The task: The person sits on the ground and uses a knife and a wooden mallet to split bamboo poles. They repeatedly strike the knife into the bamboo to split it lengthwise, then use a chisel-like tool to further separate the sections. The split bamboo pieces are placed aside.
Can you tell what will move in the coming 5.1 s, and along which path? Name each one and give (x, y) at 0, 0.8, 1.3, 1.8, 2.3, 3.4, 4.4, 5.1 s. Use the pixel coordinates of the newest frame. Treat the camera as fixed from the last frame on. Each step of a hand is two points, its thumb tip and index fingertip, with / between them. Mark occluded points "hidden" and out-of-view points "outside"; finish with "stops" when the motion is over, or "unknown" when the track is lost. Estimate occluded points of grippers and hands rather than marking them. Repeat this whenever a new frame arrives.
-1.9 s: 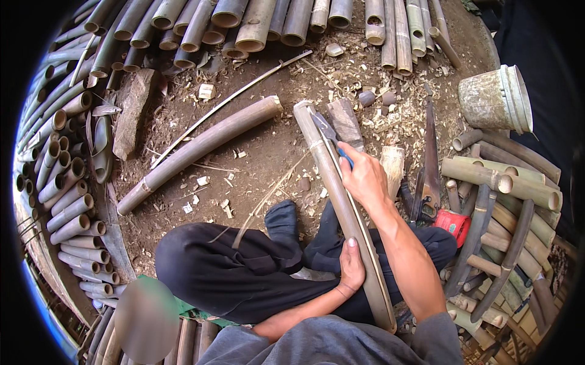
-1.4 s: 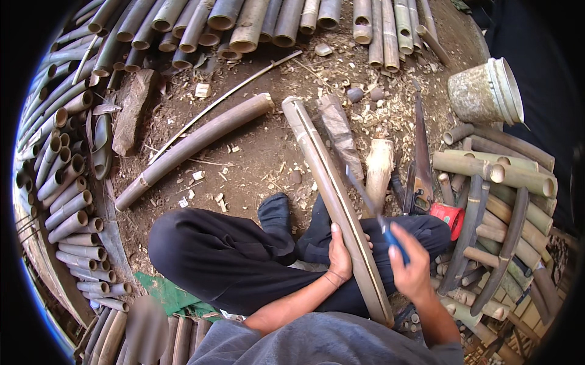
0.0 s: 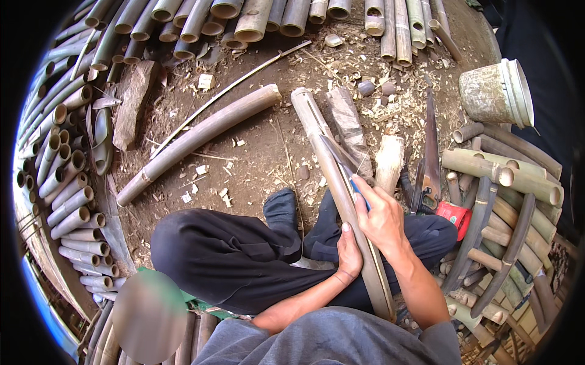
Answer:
bamboo pole with lengthwise slit: (346, 199) (352, 201) (509, 65) (370, 229) (363, 229) (360, 219) (354, 213) (359, 219)
blue-handled knife: (347, 172) (332, 112) hidden (440, 261) (391, 271) (371, 199) (393, 154) (388, 269)
left hand: (344, 223)/(357, 220) (350, 225)/(370, 229) (412, 143)/(391, 82) (344, 195)/(373, 208) (348, 206)/(359, 211) (350, 207)/(356, 207) (333, 204)/(364, 212) (337, 205)/(363, 214)
right hand: (357, 195)/(355, 175) (342, 122)/(337, 107) (551, 94)/(512, 54) (431, 286)/(445, 261) (396, 298)/(401, 280) (380, 219)/(381, 204) (405, 196)/(405, 176) (399, 296)/(400, 279)

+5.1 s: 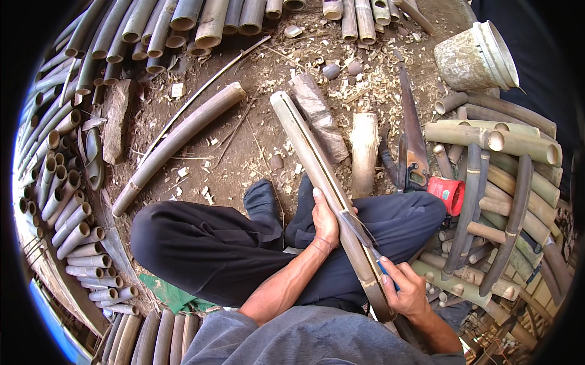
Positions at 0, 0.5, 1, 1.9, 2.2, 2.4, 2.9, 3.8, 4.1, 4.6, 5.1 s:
bamboo pole with lengthwise slit: (336, 201) (335, 200) (334, 198) (335, 199) (335, 200) (332, 201) (330, 198) (334, 195) (335, 198) (329, 179) (339, 189)
blue-handled knife: (371, 249) (341, 197) (347, 203) (312, 119) (382, 223) (378, 273) (363, 243) (306, 135) (292, 120) (284, 108) (366, 162)
right hand: (387, 277)/(385, 259) (356, 222)/(354, 202) (365, 231)/(361, 210) (321, 128)/(322, 118) (400, 257)/(400, 235) (395, 299)/(394, 283) (377, 270)/(376, 252) (319, 150)/(317, 136) (299, 131)/(300, 119) (285, 127)/(290, 121) (381, 199)/(389, 169)

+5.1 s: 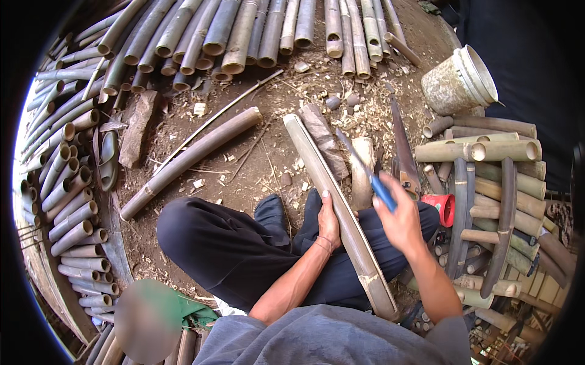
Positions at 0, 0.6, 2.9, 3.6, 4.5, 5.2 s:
bamboo pole with lengthwise slit: (340, 210) (343, 215) (252, 171) (271, 159) stops
blue-handled knife: (367, 170) (366, 229) hidden hidden hidden hidden
long thin bamboo strip: (215, 117) (215, 117) (215, 117) (219, 116) (221, 107) (272, 101)
black-handled machete: (395, 181) (395, 181) (395, 181) (395, 186) (390, 192) (366, 194)
left hand: (321, 192)/(346, 203) (330, 196)/(341, 206) (232, 176)/(236, 179) (199, 119)/(202, 125) (208, 104)/(199, 100) (292, 113)/(288, 102)
right hand: (380, 199)/(384, 174) (376, 257)/(375, 237) (366, 238)/(372, 232) (384, 217)/(399, 206) (366, 225)/(370, 221) (353, 225)/(357, 225)

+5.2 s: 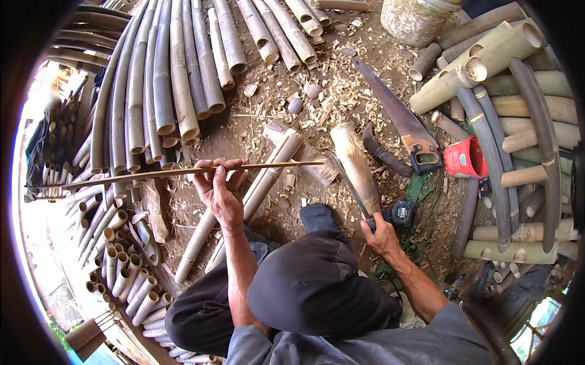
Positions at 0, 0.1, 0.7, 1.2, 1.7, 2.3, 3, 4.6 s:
long thin bamboo strip: (197, 170) (200, 172) (199, 183) (205, 190) (211, 194) (203, 193) (208, 83) (235, 33)
black-handled machete: (352, 192) (351, 191) (347, 187) (348, 195) (350, 196) (349, 195) (394, 149) hidden
left hand: (220, 167)/(210, 161) (221, 169)/(211, 163) (217, 180)/(208, 175) (216, 188)/(209, 185) (217, 192)/(210, 191) (213, 192)/(205, 189) (233, 101)/(231, 91) (257, 101)/(255, 94)
right hand: (363, 223)/(371, 218) (362, 223)/(370, 217) (359, 219)/(367, 214) (360, 224)/(368, 222) (361, 224)/(371, 222) (365, 221)/(367, 228) (398, 196)/(400, 198) unknown

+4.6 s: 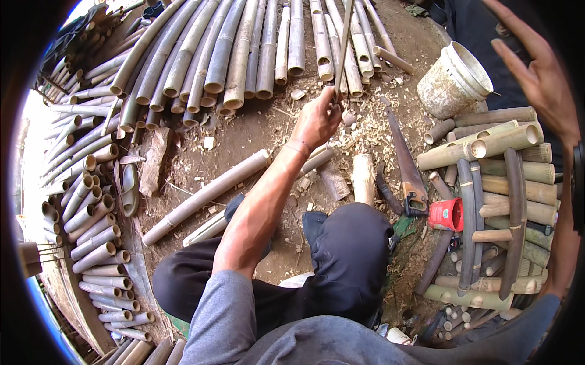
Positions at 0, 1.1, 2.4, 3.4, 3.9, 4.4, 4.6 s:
bamboo pole with lengthwise slit: (261, 196) (217, 121) (271, 121) (249, 125) (213, 128) (242, 93) (291, 104)
long thin bamboo strip: (343, 50) (368, 129) stops
rusty hand saw: (407, 164) (398, 167) (326, 171) (329, 179) (390, 169) (399, 172) (399, 172)
left hand: (329, 107)/(330, 101) (214, 103)/(204, 102) (308, 125)/(283, 103) (302, 122)/(281, 101) (237, 105)/(227, 98) (293, 102)/(269, 86) (324, 86)/(307, 81)

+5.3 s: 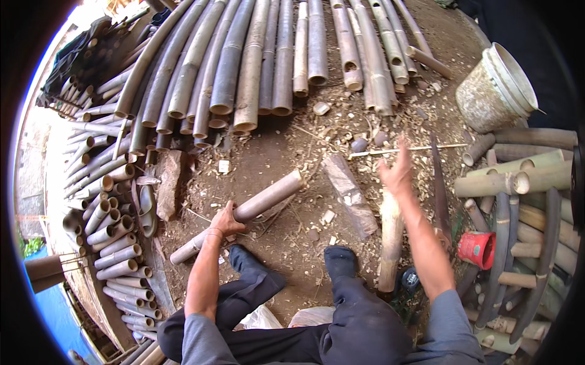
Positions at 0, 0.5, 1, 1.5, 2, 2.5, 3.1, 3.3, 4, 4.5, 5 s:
black-handled machete: hidden hidden (435, 266) (431, 270) (425, 292) (425, 292) (427, 292) (437, 288) (291, 215) (300, 204) (311, 196)
whole brown bamboo pole: (239, 215) (277, 221) (245, 202) (307, 187) (259, 216) (286, 229) (294, 226) (295, 227) (300, 224) (302, 228) (311, 223)
pale wooden mallet: (391, 237) (391, 237) (391, 237) (391, 237) (391, 237) (391, 237) (391, 237) (391, 237) (394, 232) (393, 265) (393, 267)
left hand: (243, 224)/(237, 207) (289, 214)/(277, 201) (206, 199)/(206, 192) (318, 195)/(306, 161) (267, 226)/(257, 199) (300, 234)/(294, 209) (314, 225)/(307, 199) (362, 249)/(350, 223) (286, 231)/(266, 228) (292, 244)/(276, 230) (302, 238)/(287, 224)
right hand: (381, 160)/(404, 136) (401, 282)/(414, 269) (423, 286)/(438, 276) (423, 291)/(439, 284) (368, 248)/(386, 227) (380, 263)/(386, 250) (409, 319)/(418, 317) (409, 321)/(419, 317) (382, 250)/(407, 234) (379, 296)/(401, 277) (381, 299)/(402, 280)

